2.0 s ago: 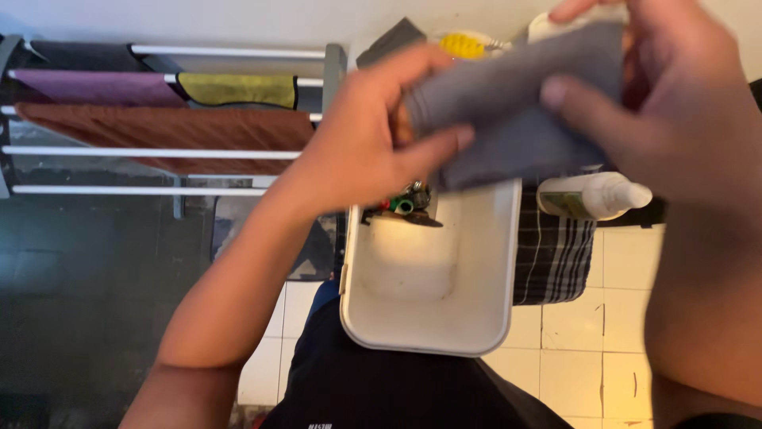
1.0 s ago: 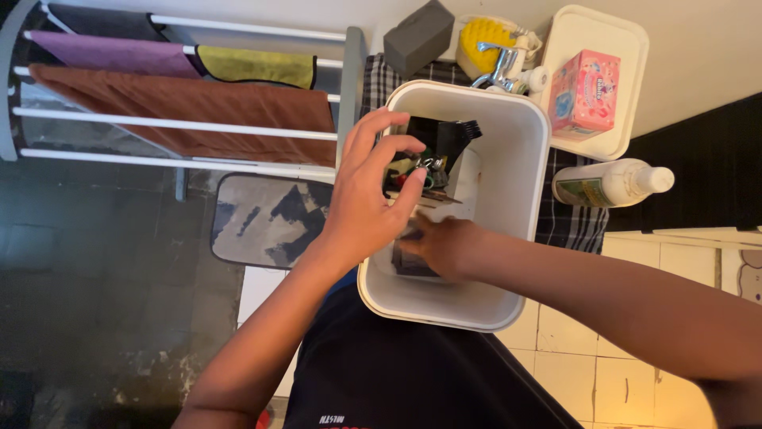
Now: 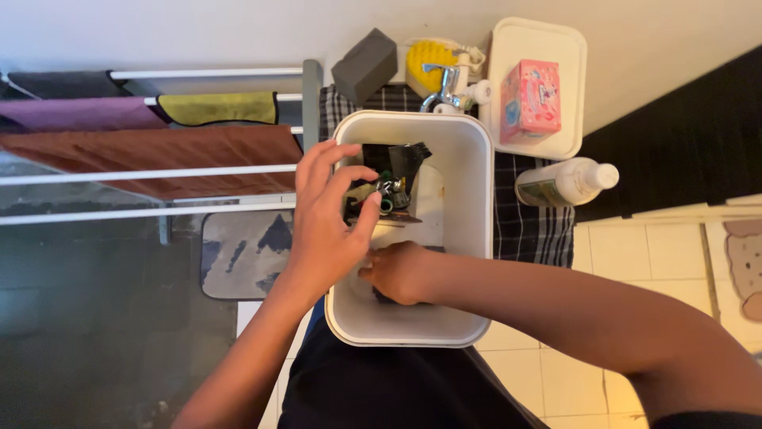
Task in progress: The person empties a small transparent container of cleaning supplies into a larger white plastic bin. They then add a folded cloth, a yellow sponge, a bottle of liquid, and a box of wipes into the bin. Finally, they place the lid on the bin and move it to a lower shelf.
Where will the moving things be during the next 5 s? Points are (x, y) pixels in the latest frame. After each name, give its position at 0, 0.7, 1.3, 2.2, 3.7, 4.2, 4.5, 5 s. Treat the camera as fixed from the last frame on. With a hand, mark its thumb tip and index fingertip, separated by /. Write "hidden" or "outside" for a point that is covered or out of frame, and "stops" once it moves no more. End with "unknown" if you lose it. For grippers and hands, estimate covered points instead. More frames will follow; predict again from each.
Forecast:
chrome faucet: (444, 88) (444, 88) (440, 88) (463, 176) (442, 165) stops
white plastic faucet: (468, 92) (468, 92) (468, 92) (468, 92) (458, 92) (508, 21) (507, 87) (460, 207)
left hand: (374, 200)/(370, 181) (349, 156)/(346, 141) (363, 68)/(356, 57) (386, 98)/(388, 76) (410, 148)/(413, 125) (415, 143)/(416, 119) (428, 141)/(418, 74) (456, 230)/(465, 195)
right hand: (394, 287)/(367, 275) (467, 130)/(466, 137) (437, 85)/(449, 70) (468, 181)/(470, 166) (468, 106)/(473, 83) (520, 27)/outside (533, 78)/(543, 38) (473, 186)/(480, 170)

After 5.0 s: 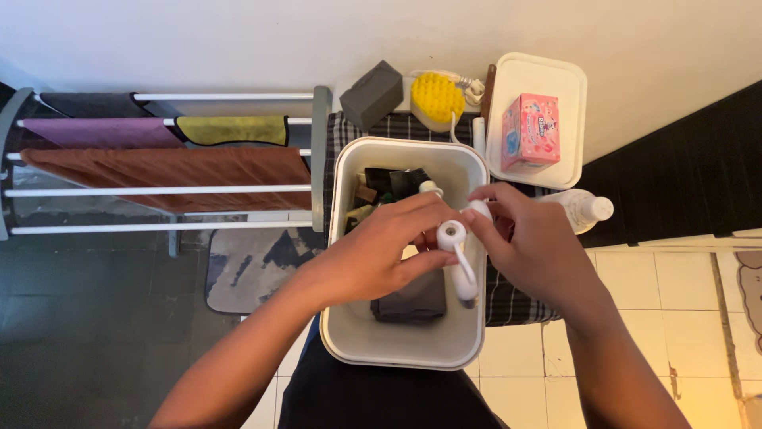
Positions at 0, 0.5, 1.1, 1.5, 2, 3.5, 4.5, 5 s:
white plastic faucet: (456, 242) (436, 265) (427, 266) (424, 233) (426, 220) (428, 212) stops
white plastic pipe: (479, 138) (479, 138) (479, 138) (479, 138) (479, 138) (482, 183) (526, 181) (356, 250)
left hand: (452, 263)/(462, 230) (423, 268)/(450, 242) (423, 259)/(435, 241) (408, 222)/(426, 192) (406, 224)/(418, 196) (436, 208)/(440, 195) (354, 179)/(360, 169) (378, 252)/(373, 224)
right hand: (471, 219)/(479, 204) (440, 300)/(452, 237) (433, 265)/(442, 262) (436, 257)/(429, 239) (443, 221)/(440, 217) (486, 198)/(496, 199) (472, 250)/(471, 226) (369, 276)/(379, 266)

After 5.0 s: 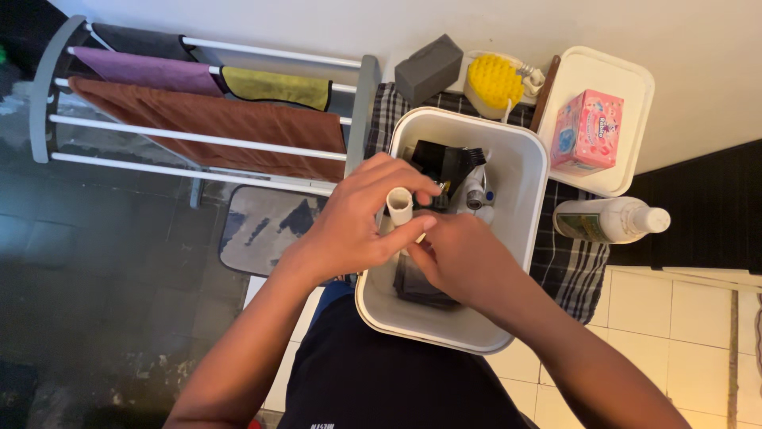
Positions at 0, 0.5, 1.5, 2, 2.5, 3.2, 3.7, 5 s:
yellow sponge with rope: (494, 82) (494, 82) (491, 77) (563, 33) (448, 256) (462, 261) (472, 265) (472, 265)
dark gray foam block: (429, 69) (429, 69) (433, 63) (428, 64) (405, 44) (471, 268) (464, 279) (417, 296)
pink toilet cleaner box: (587, 131) (587, 131) (587, 131) (587, 131) (587, 131) (587, 131) (587, 131) (616, 96)
left hand: (430, 222)/(430, 193) (419, 209)/(416, 150) (422, 72)/(417, 53) (418, 92)/(405, 56) (380, 81)/(363, 31) (412, 294)/(442, 222) (418, 299)/(452, 270) (437, 320)/(442, 264)
right hand: (408, 247)/(420, 239) (464, 233)/(468, 221) (478, 106)/(507, 81) (551, 57)/(589, 42) (463, 300)/(463, 253) (529, 309)/(520, 285) (483, 308)/(477, 259) (587, 123)/(656, 78)

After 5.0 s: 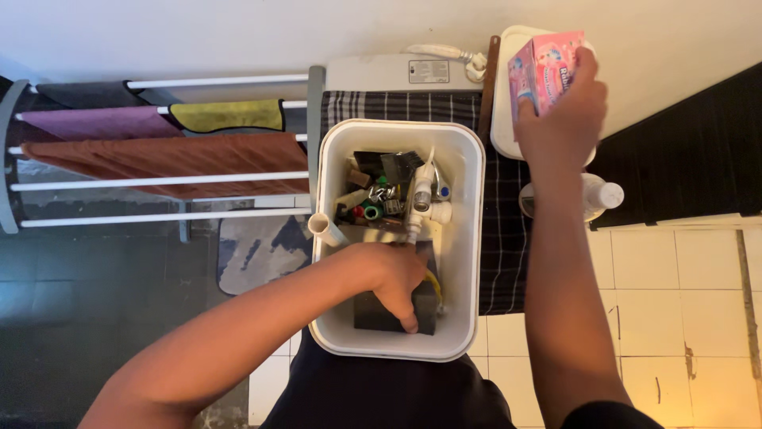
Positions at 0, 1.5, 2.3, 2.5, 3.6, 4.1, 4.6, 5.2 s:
yellow sponge with rope: (433, 287) (433, 287) (430, 276) (428, 277) (322, 264) (370, 193) (377, 199) (399, 194)
dark gray foam block: (391, 309) (373, 333) (397, 305) (396, 305) (218, 315) (270, 251) (279, 254) (297, 244)
pink toilet cleaner box: (547, 74) (470, 179) (462, 238) (478, 231) (434, 271) (378, 298) (384, 300) (394, 298)
left hand: (408, 332)/(410, 272) (436, 218)/(416, 105) (409, 327)/(408, 277) (408, 327)/(398, 286) (214, 360)/(271, 194) (279, 263)/(309, 133) (293, 266)/(319, 139) (308, 261)/(346, 133)
right hand: (525, 105)/(581, 48) (463, 223)/(492, 134) (474, 281)/(470, 194) (482, 276)/(487, 188) (444, 311)/(435, 213) (404, 321)/(391, 269) (389, 297)/(401, 277) (338, 277)/(342, 275)

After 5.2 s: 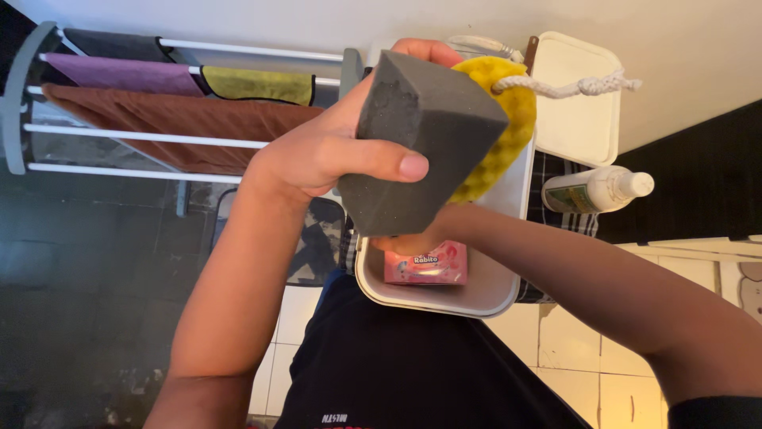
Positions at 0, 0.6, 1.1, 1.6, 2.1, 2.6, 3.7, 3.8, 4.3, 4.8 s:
white plastic pipe: (391, 181) (391, 181) (391, 181) (391, 181) (391, 181) (391, 181) (391, 181) (391, 181) (391, 181) (424, 210)
yellow sponge with rope: (494, 124) (496, 125) (502, 162) (508, 210) (479, 259) hidden (449, 249) stops
dark gray foam block: (419, 141) (418, 138) (430, 177) (467, 239) (427, 257) (440, 266) (469, 269) (472, 266) stops
pink toilet cleaner box: (425, 263) (417, 264) (428, 242) stops
left hand: (412, 169)/(449, 65) (417, 169)/(448, 68) (435, 217)/(468, 101) (495, 272)/(484, 162) (423, 304)/(431, 218) (428, 309)/(443, 238) (466, 272)/(447, 237) (470, 267)/(453, 238) (447, 236)/(439, 198) (422, 221)/(427, 188)
right hand: (372, 239)/(373, 239) (424, 259)/(439, 248) (468, 254)/(461, 242) (484, 266)/(492, 164) (485, 269)/(457, 224) (453, 281)/(440, 251) (506, 179)/(514, 179) stops

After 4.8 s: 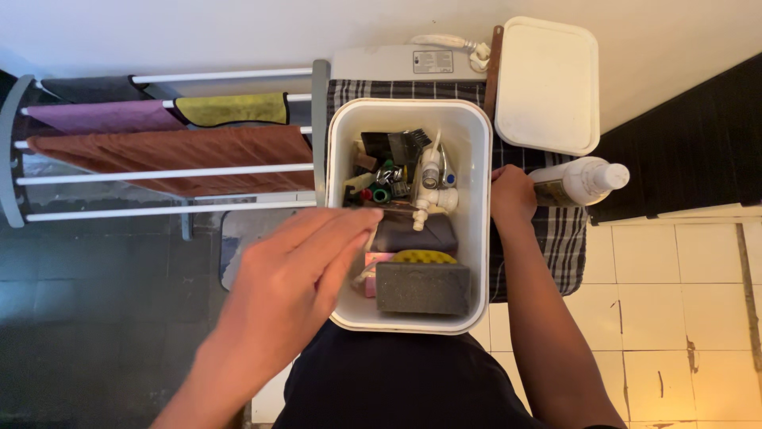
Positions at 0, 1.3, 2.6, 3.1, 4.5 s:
white plastic pipe: (367, 242) (355, 271) (407, 217) (403, 216) (383, 233)
rusty brown saw blade: (492, 95) (492, 100) (499, 122) (550, 222) hidden
left hand: (362, 256)/(364, 221) (340, 322)/(365, 292) (380, 277)/(397, 253) (374, 269)/(378, 249) (324, 236)/(337, 226)
right hand: (488, 178)/(493, 180) (486, 177)/(492, 176) (506, 184)/(509, 186) (629, 277)/(640, 274) (379, 307)/(360, 302)

